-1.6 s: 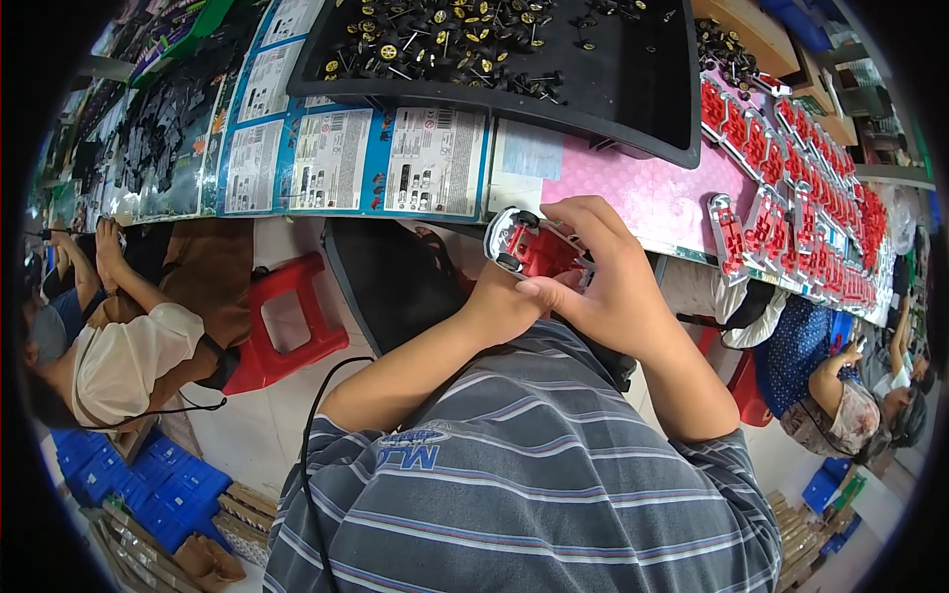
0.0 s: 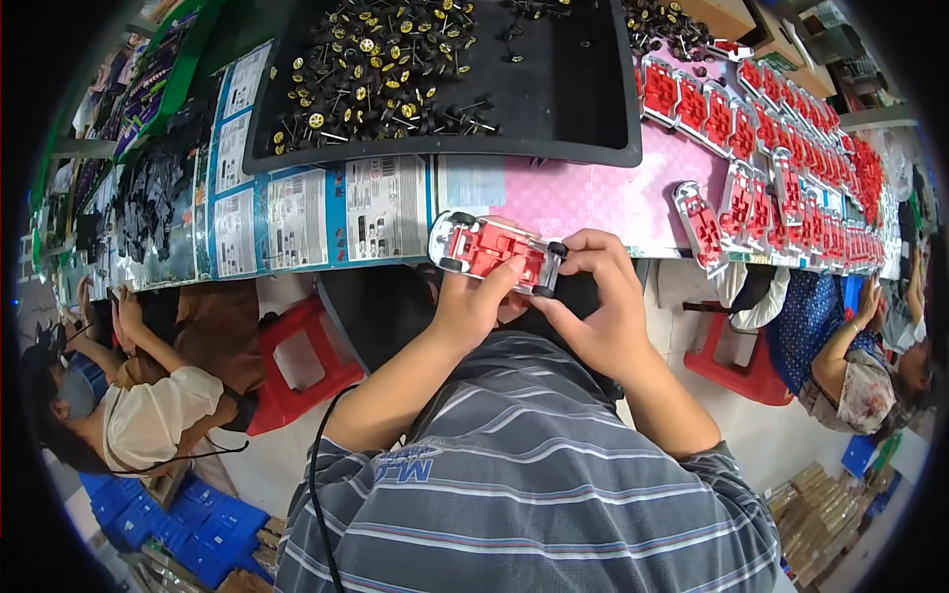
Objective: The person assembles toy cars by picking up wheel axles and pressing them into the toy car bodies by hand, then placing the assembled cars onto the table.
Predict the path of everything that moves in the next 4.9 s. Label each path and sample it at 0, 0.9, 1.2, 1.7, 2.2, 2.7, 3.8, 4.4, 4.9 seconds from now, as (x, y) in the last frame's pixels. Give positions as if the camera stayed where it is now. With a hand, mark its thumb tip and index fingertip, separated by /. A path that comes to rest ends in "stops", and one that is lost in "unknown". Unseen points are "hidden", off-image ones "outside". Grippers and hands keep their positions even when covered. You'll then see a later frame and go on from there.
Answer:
red and white toy car body: (497, 252) (426, 259) (285, 214) (233, 219) stops
red and white toy car body: (698, 227) (698, 227) (705, 228) (695, 223) (423, 279) (439, 290) (445, 278) (468, 274) (455, 276)
axle with black wheels: (550, 268) (456, 291) (299, 223) hidden hidden hidden hidden hidden hidden
axle with black wheels: hidden hidden hidden hidden hidden hidden (505, 286) (460, 263) (432, 257)
left hand: (515, 264)/(517, 235) (423, 252)/(413, 234) (271, 202)/(269, 197) (207, 211)/(206, 221) (454, 272)/(464, 245) (466, 278)/(473, 261) (473, 278)/(478, 236) (520, 296)/(522, 269) (476, 278)/(475, 241)
right hand: (549, 304)/(572, 272) (626, 268)/(647, 239) (711, 256)/(731, 226) (692, 254)/(713, 224) (524, 158)/(532, 134) (510, 100)/(510, 95) (500, 315)/(505, 259) (469, 295)/(468, 231) (679, 113)/(680, 110)

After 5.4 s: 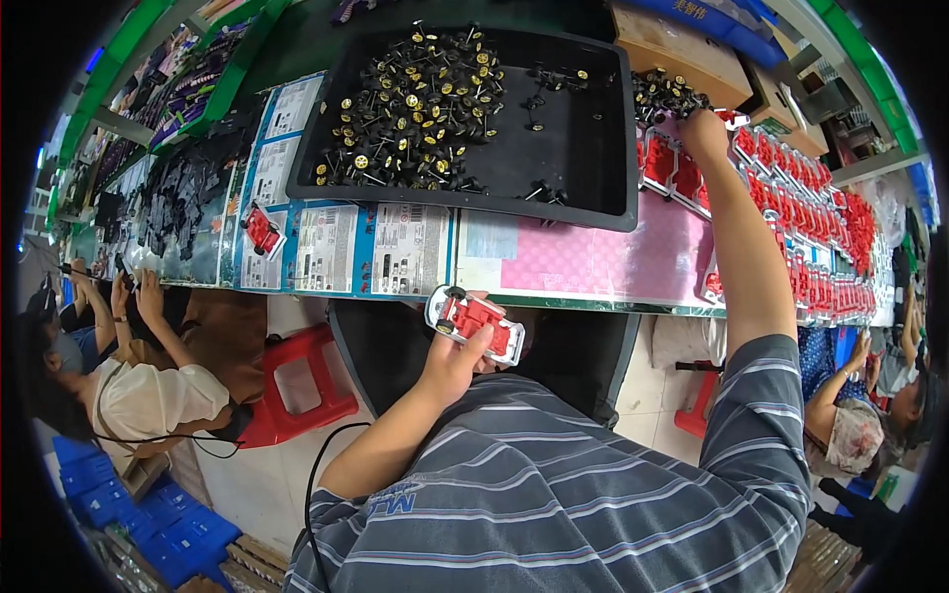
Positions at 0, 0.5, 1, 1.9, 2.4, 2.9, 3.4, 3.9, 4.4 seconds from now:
red and white toy car body: (474, 325) (491, 312) (489, 300) (480, 274) (473, 274) (473, 275) (469, 284) (462, 293) (440, 272)
axle with black wheels: (451, 310) (466, 294) (461, 282) (450, 261) (444, 259) (446, 261) (441, 270) (433, 285) (407, 258)
axle with black wheels: hidden hidden (608, 233) (532, 288) (545, 262) (524, 240) stops
axle with black wheels: hidden hidden (619, 216) (518, 269) (512, 271) (517, 275) (510, 277) (503, 305) (519, 303)
left hand: (489, 330)/(488, 298) (501, 317)/(506, 290) (499, 299)/(508, 281) (490, 270)/(498, 254) (483, 264)/(498, 267) (485, 266)/(497, 265) (477, 282)/(482, 258) (473, 299)/(476, 267) (449, 269)/(457, 261)
right hand: (680, 123)/(692, 125) (714, 130)/(719, 129) (612, 255)/(615, 246) (532, 323)/(542, 288) (540, 292)/(552, 257) (546, 291)/(551, 269) (527, 299)/(524, 286) (509, 335)/(514, 311) (523, 335)/(532, 294)

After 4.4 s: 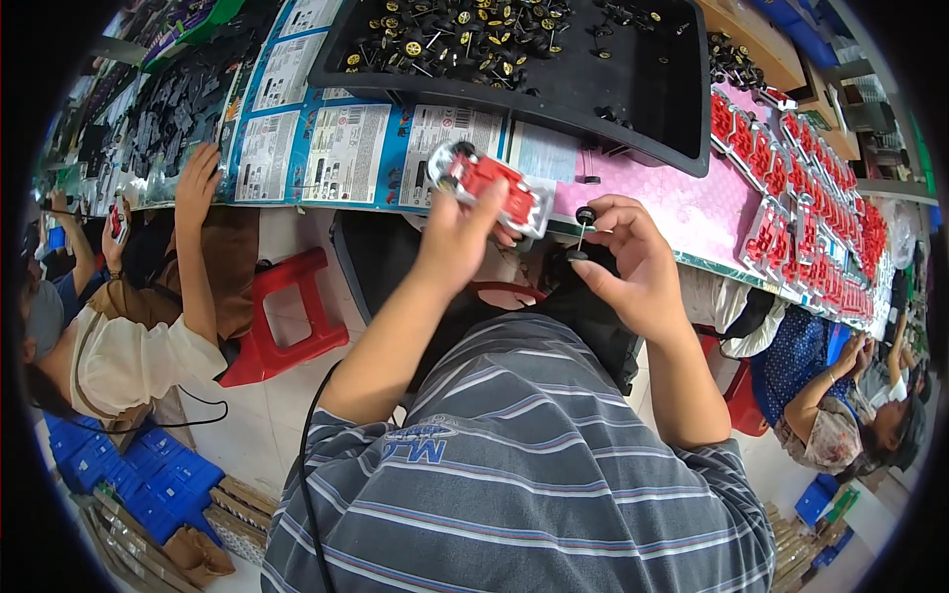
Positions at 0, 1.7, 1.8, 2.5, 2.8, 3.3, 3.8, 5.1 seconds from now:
red and white toy car body: (491, 188) (472, 164) stops
axle with black wheels: (455, 168) (445, 142) stops
axle with black wheels: (581, 234) (565, 291) (566, 291) (531, 338) (528, 343) (561, 354) (539, 338) (525, 294)
left hand: (502, 187)/(506, 179) (573, 272)/(569, 262) (573, 272)/(568, 261) (537, 322)/(532, 311) (532, 328)/(529, 311) (562, 337)/(558, 323) (540, 318)/(537, 308) (524, 283)/(521, 273)
right hand: (581, 270)/(598, 227) (579, 276)/(588, 267) (578, 276)/(586, 268) (547, 320)/(553, 317) (542, 320)/(545, 317) (570, 329)/(578, 328) (558, 313)/(563, 313) (515, 333)/(530, 272)

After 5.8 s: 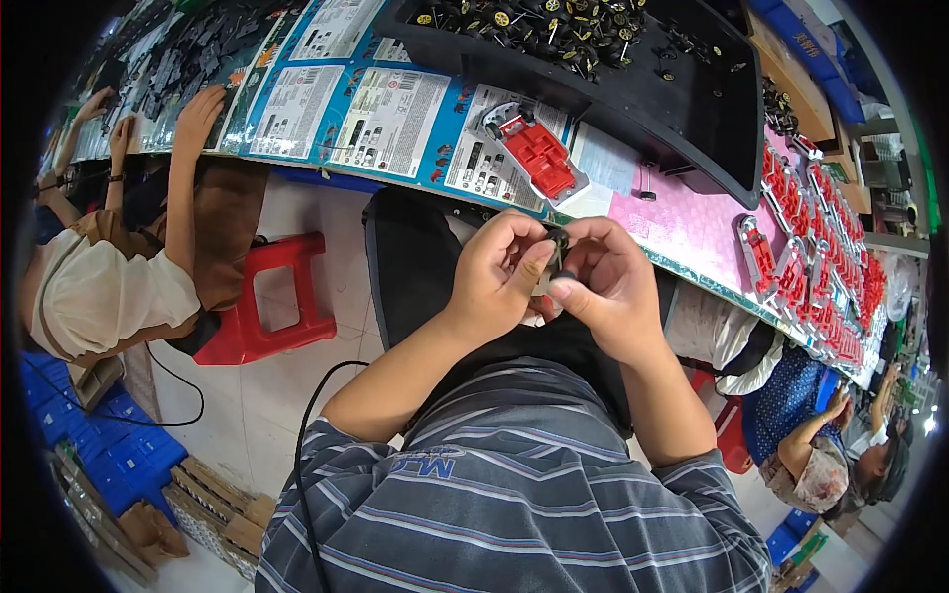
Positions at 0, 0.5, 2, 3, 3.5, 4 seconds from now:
red and white toy car body: (535, 153) (536, 161) (114, 172) stops
axle with black wheels: (560, 258) (565, 193) hidden hidden hidden hidden
left hand: (547, 247)/(542, 246) (522, 189)/(514, 172) (343, 187)/(329, 176) (438, 273)/(433, 248) (409, 190)/(396, 181) (428, 210)/(426, 215)
right hand: (551, 288)/(572, 235) (544, 202)/(587, 166) (522, 316)/(530, 298) (495, 281)/(494, 269) (529, 259)/(523, 256) (559, 261)/(561, 251)

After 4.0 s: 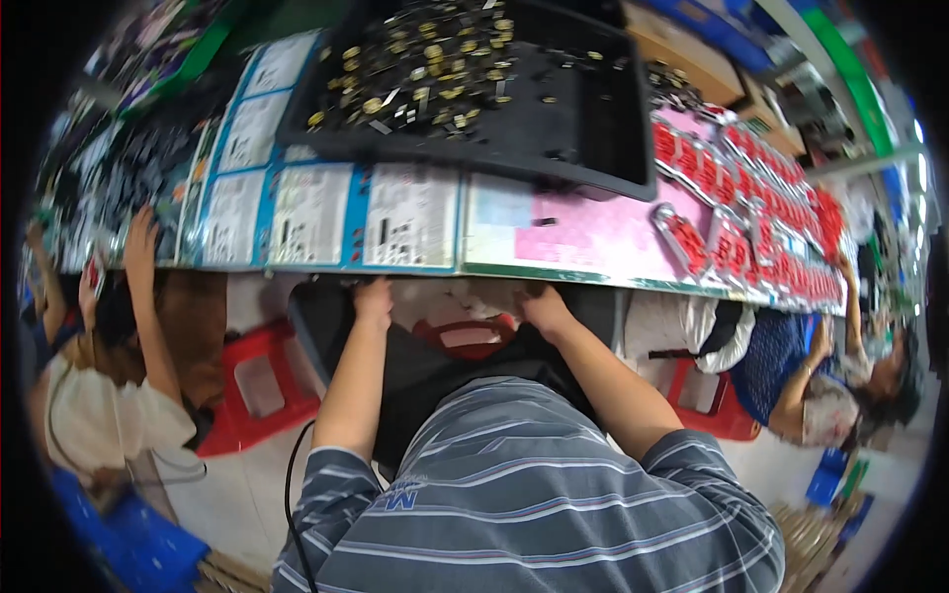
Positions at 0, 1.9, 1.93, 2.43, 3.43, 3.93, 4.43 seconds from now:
red and white toy car body: (682, 240) (531, 277) (530, 279) (503, 291) (505, 293) (488, 290) (487, 296)
axle with black wheels: (544, 209) (544, 209) (544, 209) (544, 209) (479, 287) (460, 261) hidden
axle with black wheels: hidden (587, 292) (582, 293) (548, 300) (543, 301) (516, 315) (524, 323)
left hand: (383, 269)/(383, 275) (567, 305)/(557, 252) (566, 307)/(557, 255) (536, 322)/(526, 268) (526, 331)/(520, 283) (495, 314)/(490, 260) (501, 322)/(485, 266)
right hand: (512, 294)/(514, 283) (583, 330)/(600, 266) (578, 331)/(596, 265) (548, 329)/(563, 262) (523, 309)/(542, 265) (548, 301)/(572, 250) (549, 354)/(560, 304)

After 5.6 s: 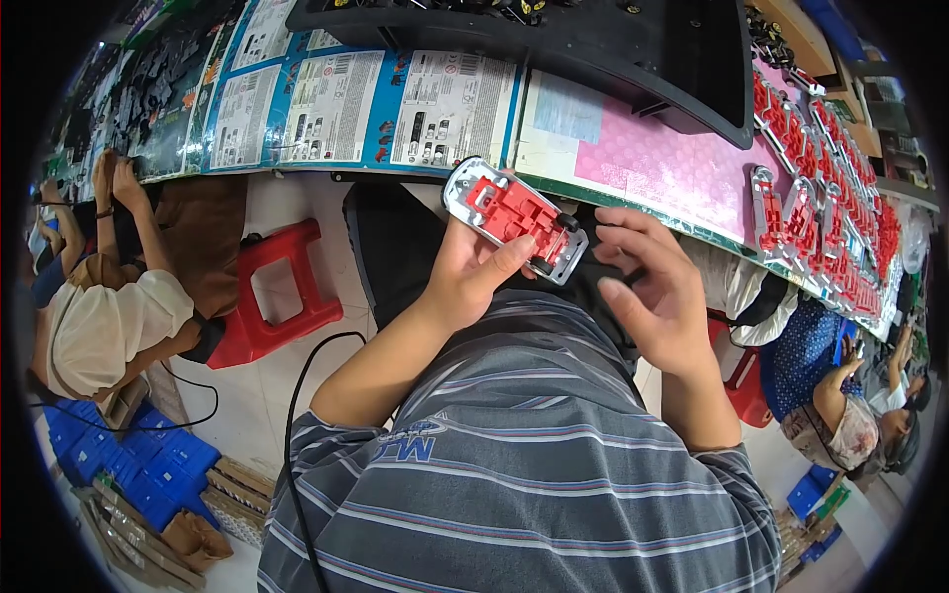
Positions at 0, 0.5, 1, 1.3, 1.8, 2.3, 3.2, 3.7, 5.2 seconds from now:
red and white toy car body: (516, 219) (513, 225) (517, 229) (519, 231) (524, 229) (532, 235) (525, 232) stops
axle with black wheels: (553, 245) (564, 255) (575, 260) (588, 270) (579, 258) (577, 263) (589, 263) (587, 263) hidden
left hand: (526, 244)/(510, 176) (533, 261)/(502, 175) (536, 267)/(504, 180) (541, 269)/(510, 181) (544, 266)/(516, 183) (554, 268)/(524, 188) (545, 267)/(521, 188) (545, 263)/(521, 188) (532, 249)/(514, 185)
right hand: (613, 282)/(601, 240) (563, 299)/(603, 219) (560, 306)/(602, 232) (557, 309)/(608, 230) (561, 289)/(590, 219) (567, 293)/(588, 214) (575, 301)/(595, 227) (573, 296)/(592, 225) (770, 34)/(801, 30)

